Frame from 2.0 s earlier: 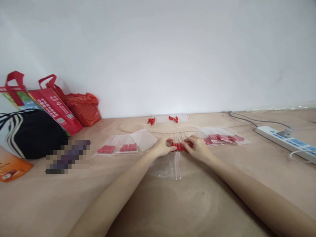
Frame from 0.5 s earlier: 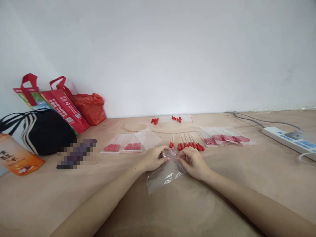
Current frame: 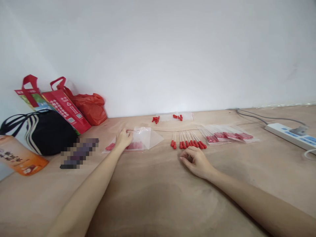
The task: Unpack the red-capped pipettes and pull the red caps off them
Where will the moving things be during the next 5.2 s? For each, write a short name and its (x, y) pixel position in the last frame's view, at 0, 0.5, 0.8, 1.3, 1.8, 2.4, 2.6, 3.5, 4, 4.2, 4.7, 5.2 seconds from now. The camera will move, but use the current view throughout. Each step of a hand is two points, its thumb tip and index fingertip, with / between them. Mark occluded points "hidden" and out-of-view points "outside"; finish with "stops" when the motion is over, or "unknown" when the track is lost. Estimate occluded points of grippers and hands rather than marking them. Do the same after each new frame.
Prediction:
clear zip bag: (140, 137) (148, 143) (148, 143) (148, 143) (148, 143) (148, 143) (148, 143) (148, 143) (148, 143) (148, 143) (148, 142) (143, 141)
clear zip bag for pipettes: (134, 145) (134, 145) (135, 144) (159, 165) (166, 163) (166, 162) (167, 162) (170, 165) (169, 163) (169, 163) (166, 164) (166, 164)
left hand: (132, 133)/(131, 131) (134, 151)/(136, 151) (131, 151)/(133, 153) (169, 170)/(166, 176) (179, 162)/(176, 170) (179, 161)/(177, 168) (177, 163)/(177, 169) (170, 164)/(172, 157) (168, 169)/(171, 158) (168, 167)/(170, 159) (151, 140)/(147, 138) unknown

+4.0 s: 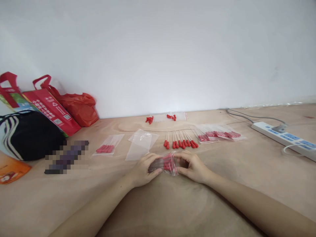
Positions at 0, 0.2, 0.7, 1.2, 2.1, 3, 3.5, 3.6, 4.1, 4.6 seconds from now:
clear zip bag: (139, 145) (139, 145) (140, 144) (135, 142) (124, 139) stops
clear zip bag: (147, 140) (147, 140) (147, 140) (141, 140) (130, 142) stops
bunch of red-capped pipettes: hidden hidden hidden hidden (173, 167) (189, 147) (199, 132) (199, 133) (199, 137) (198, 140)
left hand: (160, 170)/(163, 159) (160, 168)/(163, 159) (143, 141)/(140, 139) unknown
right hand: (175, 169)/(171, 159) (173, 173)/(172, 161) (173, 171)/(173, 166) (175, 171)/(172, 167) (174, 173)/(173, 166) (189, 150)/(192, 147) (199, 134)/(201, 134) (198, 136)/(199, 136) (196, 136)/(198, 136) (176, 162)/(173, 157)

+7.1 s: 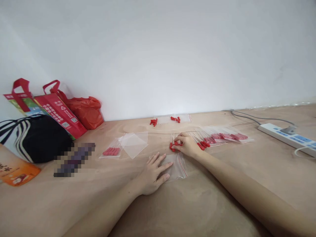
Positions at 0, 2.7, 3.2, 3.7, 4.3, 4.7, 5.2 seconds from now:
clear zip bag for pipettes: (170, 167) (136, 145) stops
clear zip bag for pipettes: (113, 148) hidden (174, 175) (171, 172) (172, 174) stops
right hand: (173, 146)/(174, 144) (191, 163)/(188, 164) (190, 170)/(190, 171) (190, 174)/(189, 173) (191, 171)/(192, 174) (189, 169)/(191, 171) (186, 173)/(182, 168)

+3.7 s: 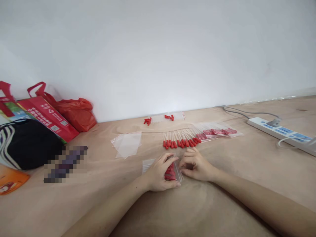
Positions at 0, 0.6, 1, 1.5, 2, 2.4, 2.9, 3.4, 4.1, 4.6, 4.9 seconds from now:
bunch of red-capped pipettes: hidden hidden hidden hidden hidden hidden hidden (166, 167) (170, 166) (173, 167) (179, 159)
left hand: (180, 188)/(180, 160) (176, 164)/(177, 165) (177, 165)/(173, 168) (177, 166)/(174, 169) (175, 164)/(172, 171) (170, 181)/(171, 157) (166, 177)/(169, 160) (164, 173)/(168, 161) (164, 172)/(167, 162) (164, 171)/(168, 165) (164, 171)/(168, 165)
right hand: (182, 171)/(181, 170) (183, 168)/(184, 171) (181, 166)/(183, 168) (178, 170)/(174, 166) (178, 170)/(174, 166) (185, 170)/(178, 169) (178, 180)/(170, 160) (174, 181)/(169, 162) (172, 172)/(168, 167) (177, 172)/(171, 166) (184, 161)/(183, 159)

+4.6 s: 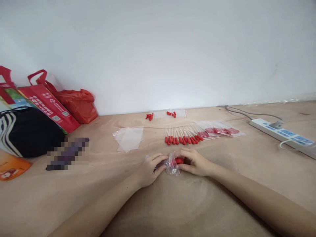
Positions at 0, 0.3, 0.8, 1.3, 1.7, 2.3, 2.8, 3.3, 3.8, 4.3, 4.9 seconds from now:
bunch of red-capped pipettes: (175, 161) (182, 154) (189, 135) (159, 138) (161, 137) stops
pair of red-capped pipettes: hidden (170, 163) (170, 163) (170, 163) (170, 163) (170, 163) (170, 163) (170, 163) (175, 162) (187, 155) (190, 145)
left hand: (165, 166)/(170, 160) (165, 165)/(169, 160) (168, 149)/(170, 150) (163, 135)/(162, 136) (166, 135)/(164, 136) (164, 137)/(159, 137) (161, 138)/(157, 141) (168, 171)/(171, 159) (170, 174)/(171, 157) (172, 180)/(171, 156) (175, 152)/(177, 153)
right hand: (179, 167)/(173, 161) (186, 156)/(184, 155) (195, 138)/(193, 135) (185, 155)/(181, 150) (188, 157)/(182, 156) (185, 159)/(181, 159) (184, 160)/(180, 160) (179, 169)/(177, 162) (179, 166)/(181, 164) (191, 159)/(191, 153) (192, 150)/(190, 148)

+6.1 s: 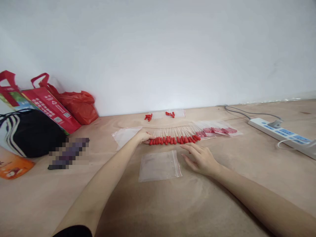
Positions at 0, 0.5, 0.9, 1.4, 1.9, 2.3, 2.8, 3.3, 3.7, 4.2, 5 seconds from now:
clear zip bag for pipettes: (160, 166) (160, 166) (150, 164) (123, 141) (108, 147) (105, 150) stops
clear zip bag of red-capped pipettes: (222, 129) (222, 129) (222, 129) (222, 129) (222, 129) (213, 127) (172, 156) (165, 170) (164, 171) stops
left hand: (159, 138)/(153, 137) (165, 157)/(164, 152) (153, 149)/(149, 150) (136, 136)/(131, 129) (131, 139)/(132, 134) (143, 146)/(144, 142) (144, 146)/(147, 141) (168, 167)/(174, 160) (176, 166)/(184, 162) (175, 162)/(179, 165) (175, 162)/(177, 165)
right hand: (186, 155)/(180, 147) (189, 154)/(185, 153) (189, 154)/(185, 153) (187, 155)/(184, 154) (208, 135)/(206, 132) (221, 127)/(219, 129) (187, 140)/(190, 147) (175, 160)/(176, 158) (180, 169)/(178, 154) stops

